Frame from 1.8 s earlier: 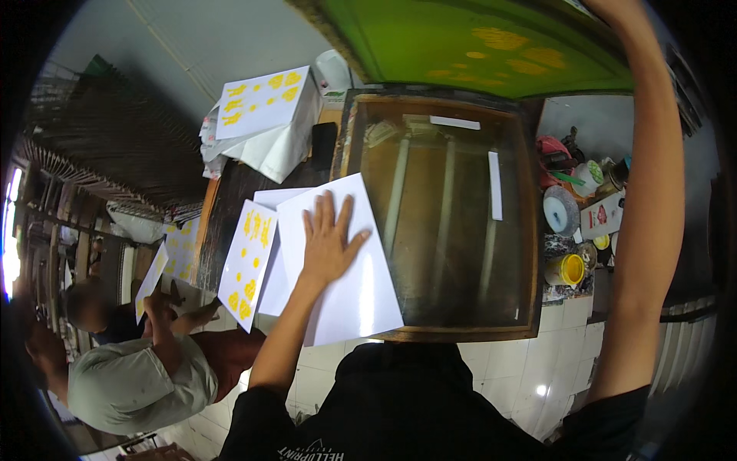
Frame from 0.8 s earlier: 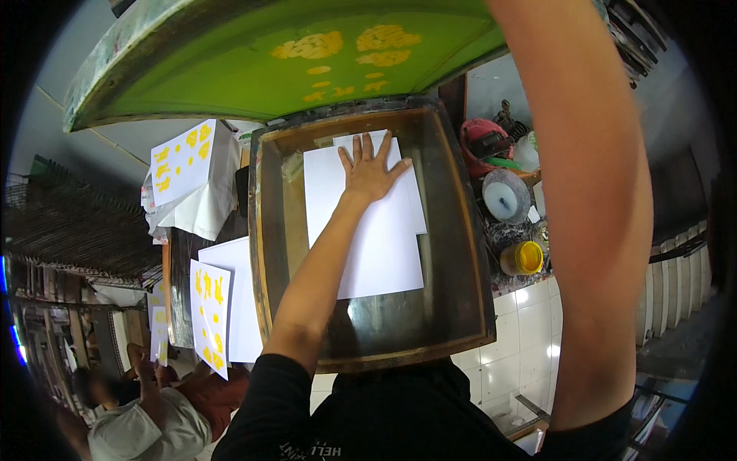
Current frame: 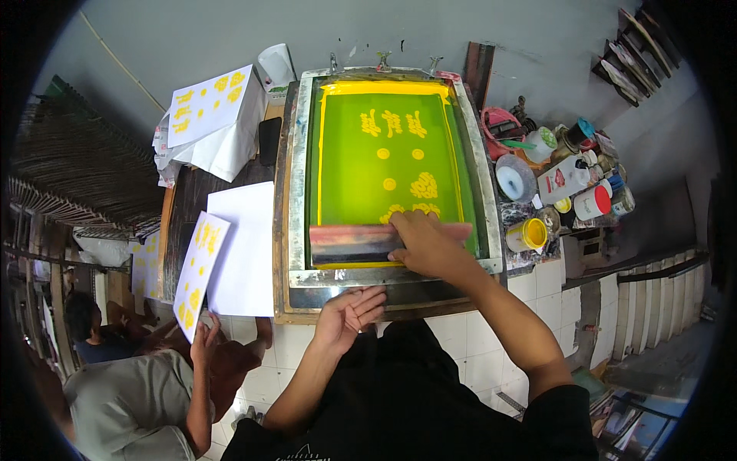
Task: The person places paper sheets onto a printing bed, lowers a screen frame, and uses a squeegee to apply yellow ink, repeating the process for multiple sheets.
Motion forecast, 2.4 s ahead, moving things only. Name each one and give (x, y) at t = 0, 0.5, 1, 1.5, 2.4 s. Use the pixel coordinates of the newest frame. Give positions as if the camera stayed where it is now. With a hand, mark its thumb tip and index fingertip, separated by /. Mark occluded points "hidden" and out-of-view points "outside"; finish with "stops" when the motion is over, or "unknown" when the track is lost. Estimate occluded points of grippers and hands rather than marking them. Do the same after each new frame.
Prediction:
wooden squeegee: (389, 242) (390, 190) (386, 93) (390, 75) (405, 247)
left hand: (356, 294)/(370, 289) (352, 304)/(368, 304) (352, 318)/(367, 320) (348, 315)/(366, 315) (348, 294)/(369, 286)
right hand: (393, 257)/(396, 229) (395, 202)/(394, 182) (388, 106)/(389, 85) (387, 82)/(389, 70) (406, 256)/(409, 241)

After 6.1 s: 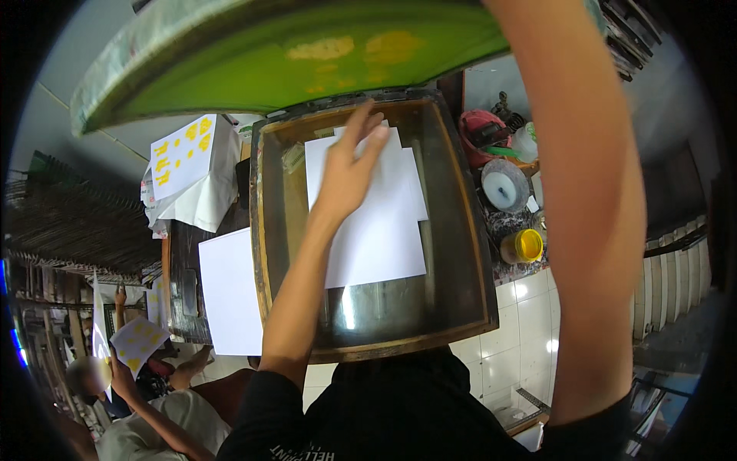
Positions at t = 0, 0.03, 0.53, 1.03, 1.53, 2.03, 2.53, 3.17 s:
green mesh screen frame: (322, 55) (320, 57) (360, 210) (365, 205) (368, 205) (364, 205) stops
wooden squeegee: hidden hidden (364, 271) (371, 261) (355, 142) (349, 100) (351, 106) (382, 283)
left hand: (381, 137)/(366, 110) (361, 145)/(355, 116) (339, 329)/(353, 327) (343, 332)/(360, 323) (341, 343)/(367, 339) (343, 345)/(358, 349) (342, 340)/(361, 334) (336, 331)/(354, 320)
right hand: outside outside (366, 287)/(371, 254) (373, 270)/(372, 254) (357, 154)/(355, 133) (345, 109)/(349, 92) (348, 112)/(352, 97) (379, 295)/(386, 282)

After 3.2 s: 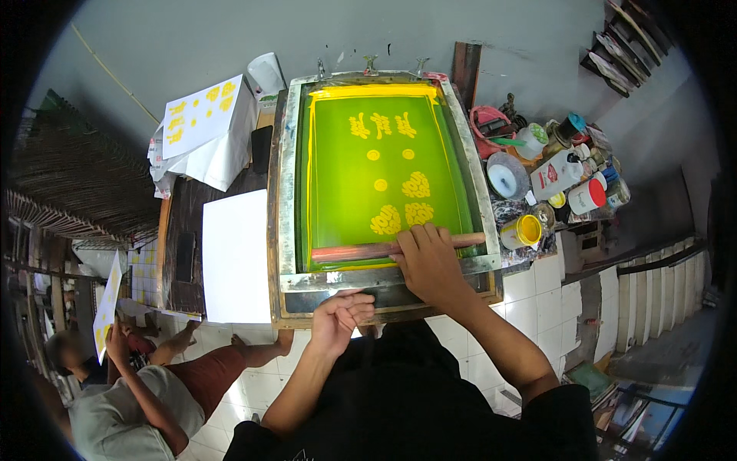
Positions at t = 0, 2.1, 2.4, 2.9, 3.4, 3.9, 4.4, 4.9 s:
green mesh screen frame: (380, 176) hidden (393, 17) (397, 14) (403, 10) (381, 173) (380, 178) (380, 182)
wooden squeegee: (398, 247) hidden hidden hidden hidden (384, 216) (387, 231) (378, 119)
white paper sheet: (236, 258) (277, 258) (295, 265) (376, 192) (384, 177) hidden hidden hidden
left hand: (344, 299)/(362, 289) (318, 314)/(319, 292) (320, 229)/(300, 198) (423, 154)/(407, 127) (429, 110)/(407, 89) (354, 292)/(368, 292) (356, 301)/(373, 298) (355, 321)/(374, 321)

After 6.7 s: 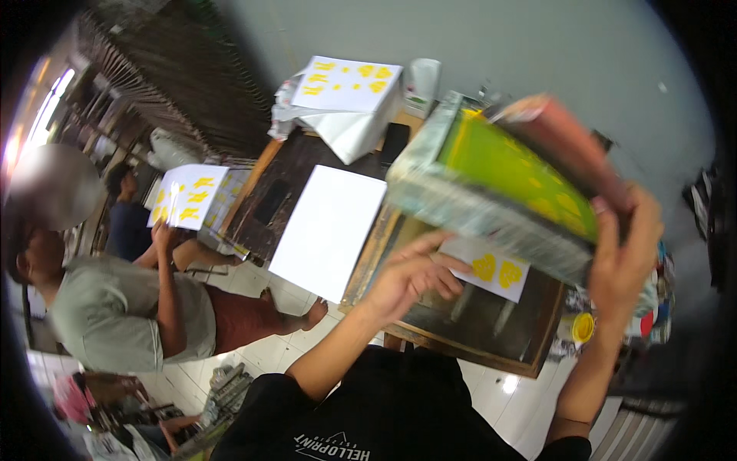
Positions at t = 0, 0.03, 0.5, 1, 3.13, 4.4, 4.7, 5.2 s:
green mesh screen frame: (507, 184) (510, 168) (539, 121) (561, 81) (570, 92) (577, 92) (571, 176) (493, 227)
wooden squeegee: (572, 148) (582, 122) (612, 61) (627, 11) hidden hidden (601, 115) (475, 288)
white paper sheet: (328, 233) (328, 233) (328, 233) (328, 233) (374, 250) (488, 225) (545, 243) hidden
left hand: (425, 258)/(446, 240) (407, 248)/(423, 229) (327, 262)/(318, 235) (365, 235)/(349, 214) (413, 309)/(420, 294) (551, 196)/(539, 168) (503, 195)/(519, 188) (424, 315)/(435, 316)
right hand: (604, 210)/(622, 191) (615, 189)/(633, 169) unknown

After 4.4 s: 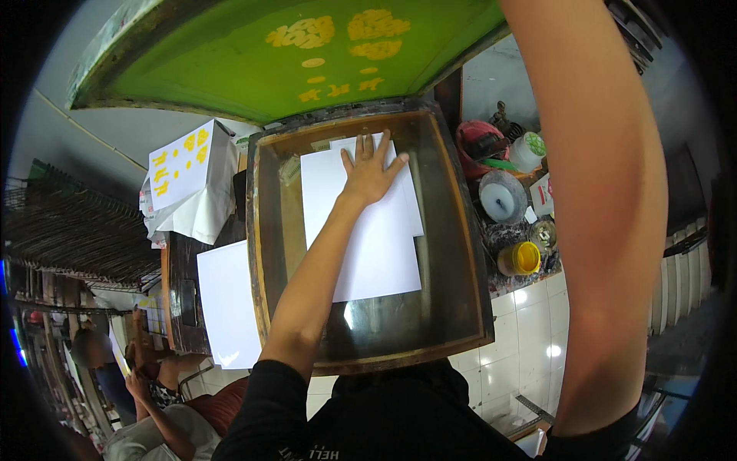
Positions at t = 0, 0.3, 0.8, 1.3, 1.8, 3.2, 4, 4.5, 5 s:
green mesh screen frame: (317, 55) (315, 201) (356, 231) (362, 221) (364, 226) (345, 235) (287, 77) (288, 81) (290, 85)
wooden squeegee: hidden (298, 91) (369, 301) (363, 242) (347, 131) (357, 307) hidden hidden hidden
white paper sheet: (360, 224) (351, 279) hidden hidden hidden hidden (271, 288) (151, 346) (151, 346)
white paper sheet: (228, 305) (228, 305) (228, 305) (228, 305) (228, 305) (228, 305) (228, 305) (249, 301) (265, 322)
left hand: (408, 157)/(385, 133) (252, 278)/(292, 234) (341, 345)/(354, 340) (342, 353)/(360, 351) (341, 365)/(362, 363) (312, 362)/(336, 352) (221, 317)/(219, 319) (271, 361)/(273, 334) (328, 367)/(329, 350)
right hand: outside (313, 110)/(337, 74) (370, 314)/(372, 288) (367, 254)/(365, 236) (351, 146)/(348, 122) (375, 309)/(374, 296) outside unknown

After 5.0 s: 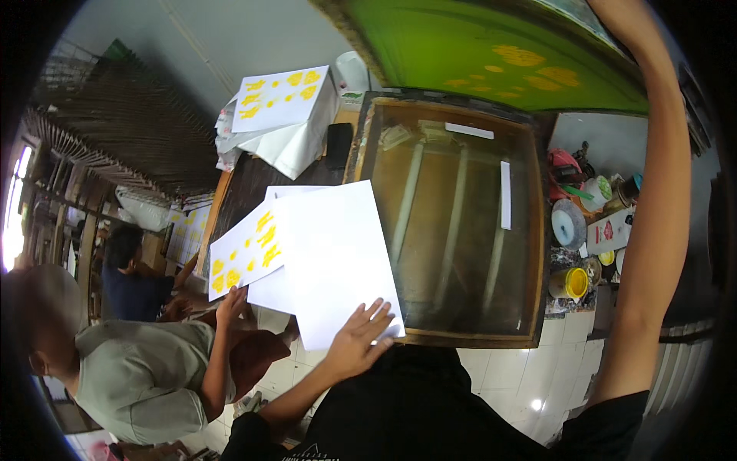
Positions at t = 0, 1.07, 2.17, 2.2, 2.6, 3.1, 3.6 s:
green mesh screen frame: (495, 55) (508, 47) (454, 202) stops
wooden squeegee: hidden hidden (448, 275) (449, 274) (460, 178) (461, 112) (464, 114)
white paper sheet: (341, 265) (451, 206) hidden hidden hidden hidden hidden
left hand: (384, 331)/(391, 314) (499, 179)/(487, 148) (402, 317)/(419, 314) (401, 317)/(419, 315) (397, 326)/(413, 334) (395, 329)/(417, 332) (398, 324)/(403, 339)
right hand: outside outside (447, 287)/(454, 267) (448, 285)/(454, 266) (461, 188)/(465, 170) (459, 122)/(463, 105) (463, 121)/(468, 109)

